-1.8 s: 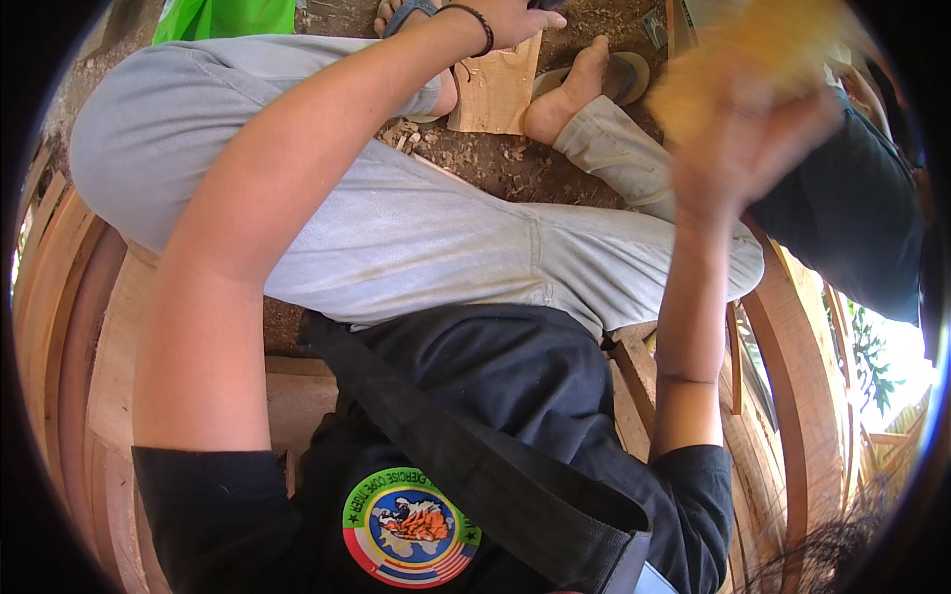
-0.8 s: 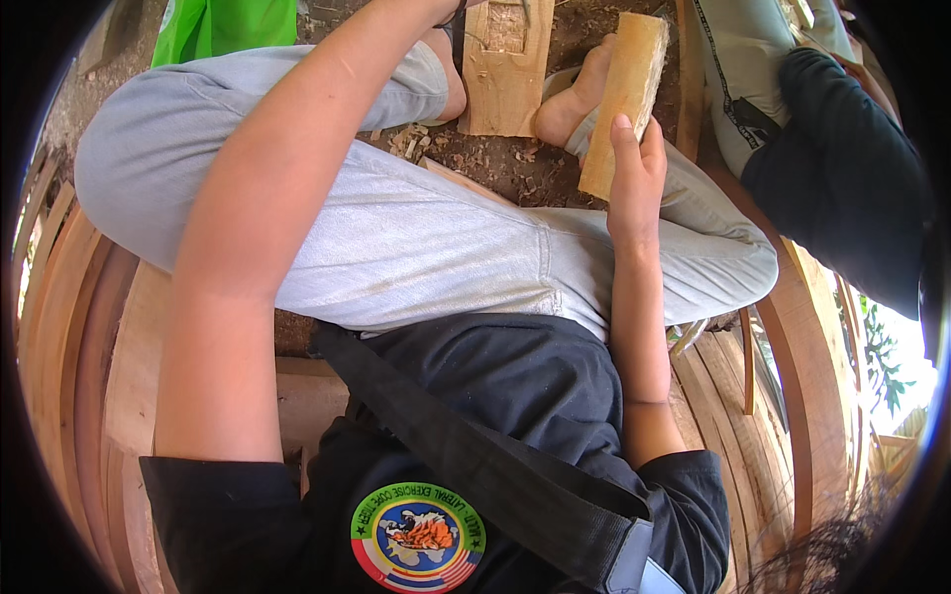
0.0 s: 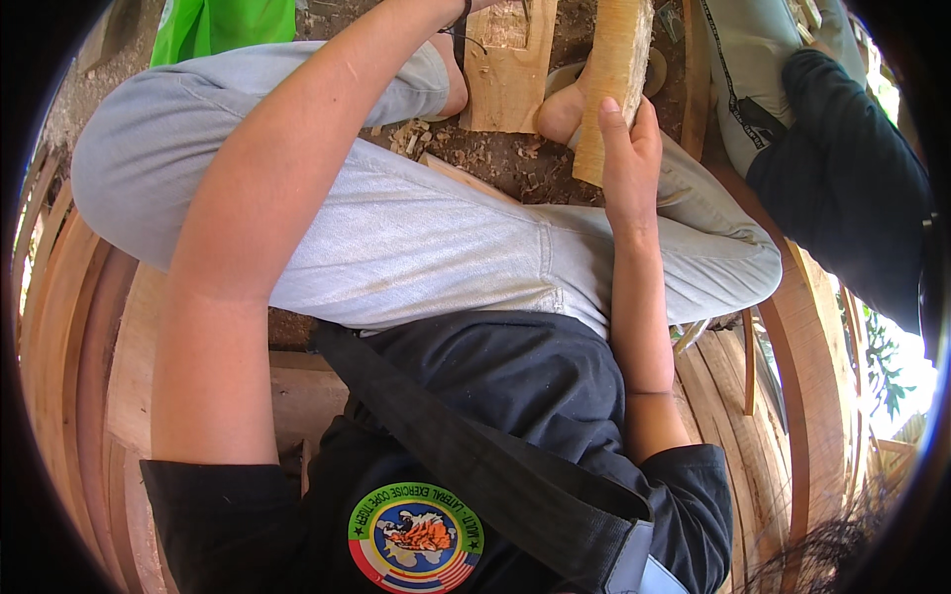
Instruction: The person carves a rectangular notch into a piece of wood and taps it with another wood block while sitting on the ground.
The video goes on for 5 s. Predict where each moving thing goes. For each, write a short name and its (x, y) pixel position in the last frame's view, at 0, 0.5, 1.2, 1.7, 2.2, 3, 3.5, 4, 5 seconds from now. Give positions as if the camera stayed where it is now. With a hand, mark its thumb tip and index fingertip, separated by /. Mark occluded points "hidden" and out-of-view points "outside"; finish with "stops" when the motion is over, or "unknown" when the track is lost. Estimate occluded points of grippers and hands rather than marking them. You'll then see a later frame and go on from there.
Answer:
wooden block mallet: (617, 77) (618, 64) (587, 4) (646, 19) (642, 76) (635, 72) (635, 74) (595, 24) (670, 123)
right hand: (608, 96)/(602, 83) (608, 81)/(616, 63) (603, 27)/outside (627, 32)/(651, 30) (632, 105)/(632, 92) (635, 96)/(625, 91) (629, 92)/(625, 85) outside (672, 139)/(653, 127)

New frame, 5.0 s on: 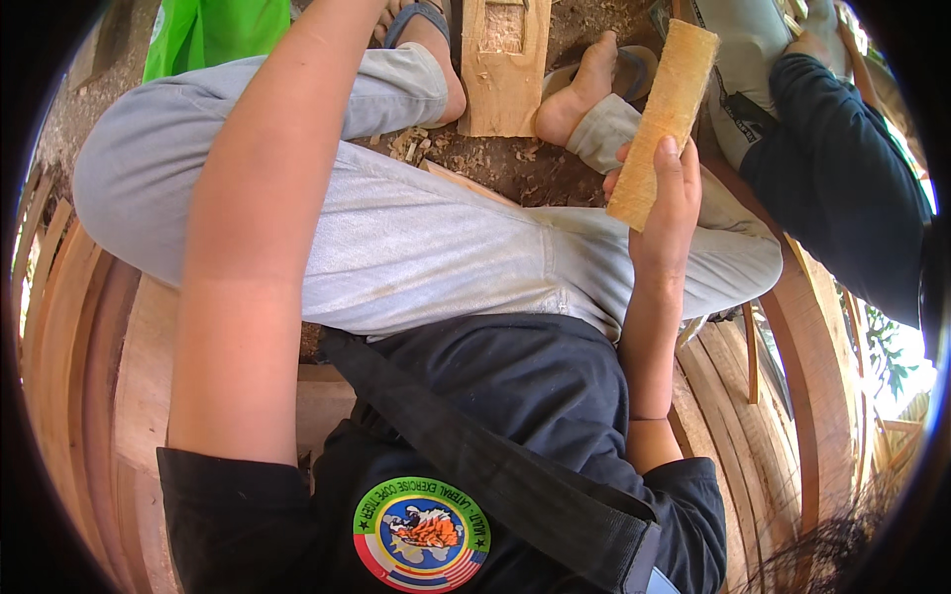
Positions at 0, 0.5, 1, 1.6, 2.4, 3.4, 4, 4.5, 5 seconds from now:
wooden block mallet: (666, 119) (660, 106) (646, 93) (627, 85) (825, 126) (615, 30) (655, 63) (658, 60) (646, 60)
left hand: outside outside outside outside (575, 1)/outside (580, 2)/outside outside outside outside
right hand: (669, 135)/(649, 123) (657, 125)/(642, 103) (643, 119)/(629, 102) (620, 118)/(616, 100) (855, 122)/(853, 79) outside (623, 75)/(651, 73) (625, 73)/(653, 72) (619, 69)/(643, 65)

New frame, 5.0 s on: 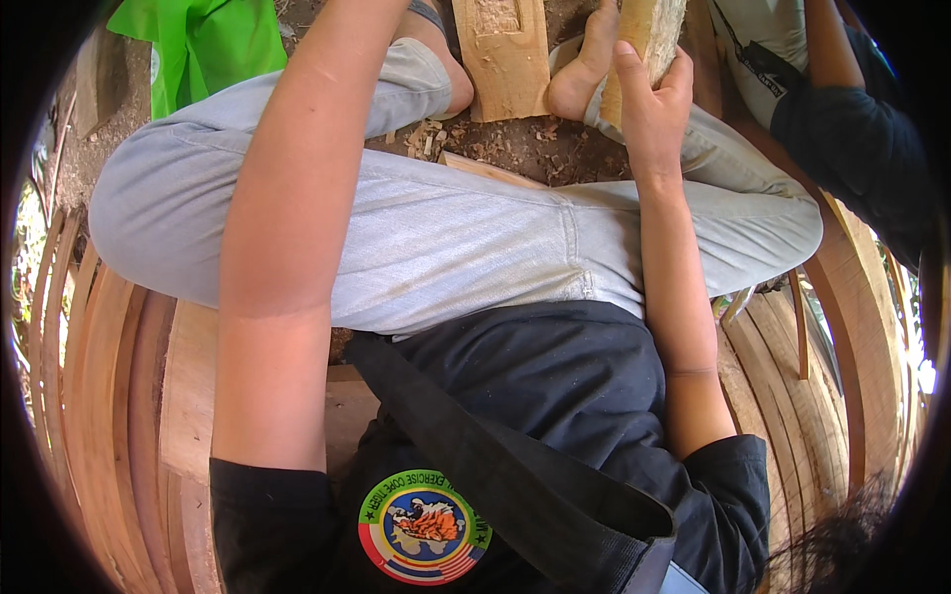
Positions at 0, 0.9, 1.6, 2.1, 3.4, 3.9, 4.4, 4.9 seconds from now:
wooden block mallet: (649, 30) (780, 19) outside (678, 18) (668, 21) (644, 29) (806, 129) outside
right hand: (621, 42)/(648, 35) (755, 29)/(783, 31) outside outside/(666, 5) (640, 22)/(641, 20) (622, 45)/(624, 46) unknown

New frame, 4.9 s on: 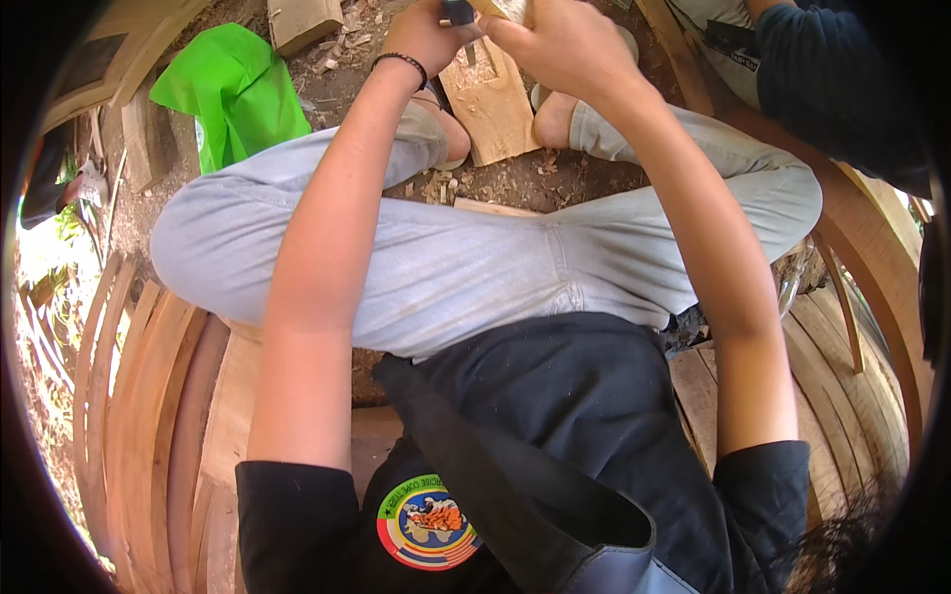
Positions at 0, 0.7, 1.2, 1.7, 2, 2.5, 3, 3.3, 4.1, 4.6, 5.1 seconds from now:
wooden block mallet: (505, 9) (579, 32) outside (577, 27) (607, 50) (604, 36) (534, 14) (618, 38) (664, 29) (540, 14) (637, 32)
blue-handled chisel: (461, 21) (453, 28) (460, 4) (428, 28) (464, 34) (483, 48) (494, 32) (411, 46) (486, 51) (496, 28) (490, 33)
left hand: (475, 28)/(458, 14) outside/(425, 4) (476, 3)/(459, 0) (390, 2)/(380, 8) outside (489, 13)/(473, 4) (499, 18)/(490, 0) (375, 21)/(373, 26) (493, 11)/outside (504, 21)/(498, 5) outside
right hand: (506, 15)/(549, 4) (566, 59)/(585, 66) (521, 4)/outside (551, 43)/(570, 35) (588, 69)/(599, 82) outside (521, 15)/(556, 2) (606, 40)/(603, 50) outside (532, 21)/(576, 18) (639, 30)/(623, 51)

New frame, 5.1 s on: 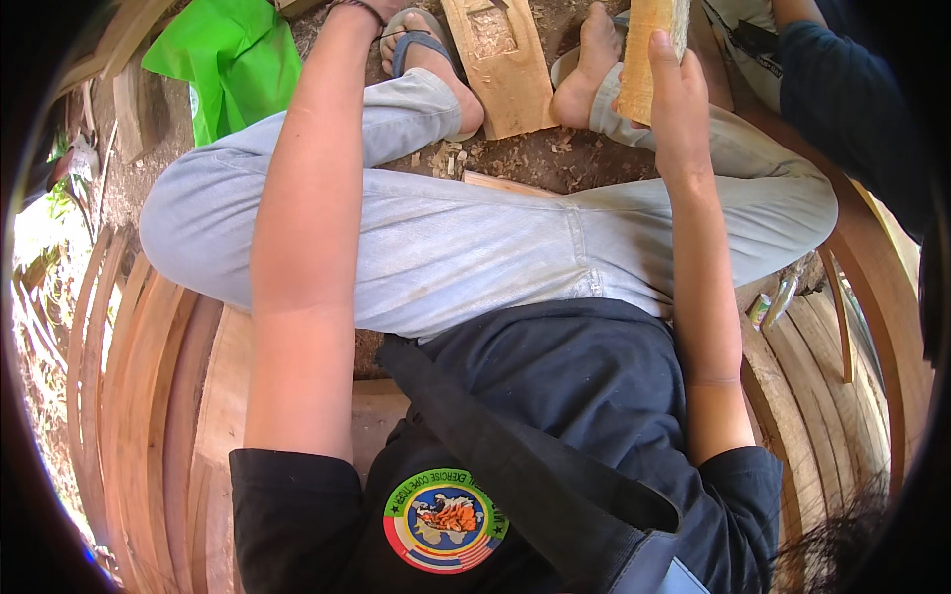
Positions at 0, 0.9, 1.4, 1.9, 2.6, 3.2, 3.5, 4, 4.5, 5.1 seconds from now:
wooden block mallet: (655, 30) (615, 27) (597, 27) (525, 71) (516, 70) (519, 75) (524, 77) (540, 79) (536, 80) (523, 74)
blue-handled chisel: (502, 13) (491, 21) (482, 11) (480, 16) (463, 16) (464, 17) (480, 18) (504, 15) (495, 21) (473, 27)
left hand: outside outside (508, 27)/(496, 19) (500, 37)/(491, 33) (487, 34)/(481, 34) (486, 35)/(478, 35) (501, 37)/(488, 35) (515, 37)/(503, 33) (512, 40)/(496, 35) (491, 49)/(478, 41)
right hand: (658, 30)/(639, 47) outside (581, 75)/(596, 71) (522, 107)/(552, 105) (514, 111)/(538, 103) (518, 111)/(539, 105) (527, 116)/(545, 106) (544, 118)/(554, 103) (539, 121)/(555, 104) (525, 120)/(548, 90)

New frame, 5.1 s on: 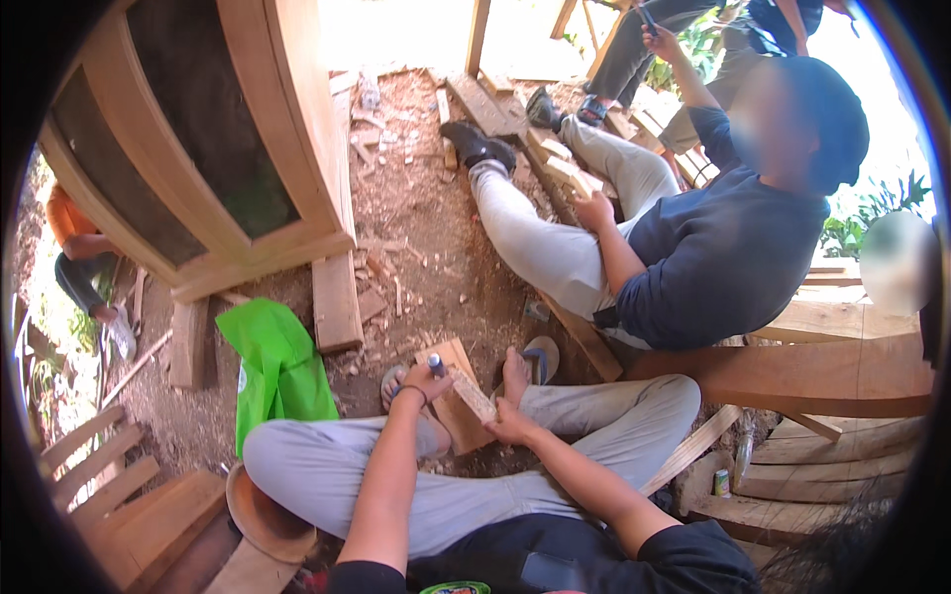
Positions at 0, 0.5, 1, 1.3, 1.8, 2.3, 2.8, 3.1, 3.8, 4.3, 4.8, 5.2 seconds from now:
wooden block mallet: (471, 395) (472, 396) (502, 388) (486, 331) (505, 298) (539, 299) (541, 340) (529, 345) (552, 295) (442, 349) (492, 343) (487, 336)
blue-handled chisel: (435, 367) (422, 330) (440, 345) (452, 348) (455, 351) (459, 348) (407, 344) (436, 334) (457, 344) (450, 357) (432, 335) (444, 346)
left hand: (449, 382)/(440, 377) (446, 343)/(437, 339) (456, 359)/(449, 352) (458, 363)/(453, 356) (462, 364)/(455, 359) (466, 361)/(459, 355) (433, 348)/(426, 355) (454, 350)/(443, 353) (469, 361)/(460, 355) (466, 362)/(456, 355) (454, 348)/(442, 355) (463, 362)/(447, 365)
right hand: (478, 425)/(490, 403) (483, 413)/(495, 412) (507, 389)/(507, 400) (512, 370)/(522, 343) (490, 345)/(508, 315) (475, 370)/(494, 335) (538, 370)/(542, 365) (530, 371)/(532, 370) (522, 356)/(535, 323) (466, 380)/(483, 356) (493, 381)/(500, 373) (492, 378)/(502, 363)

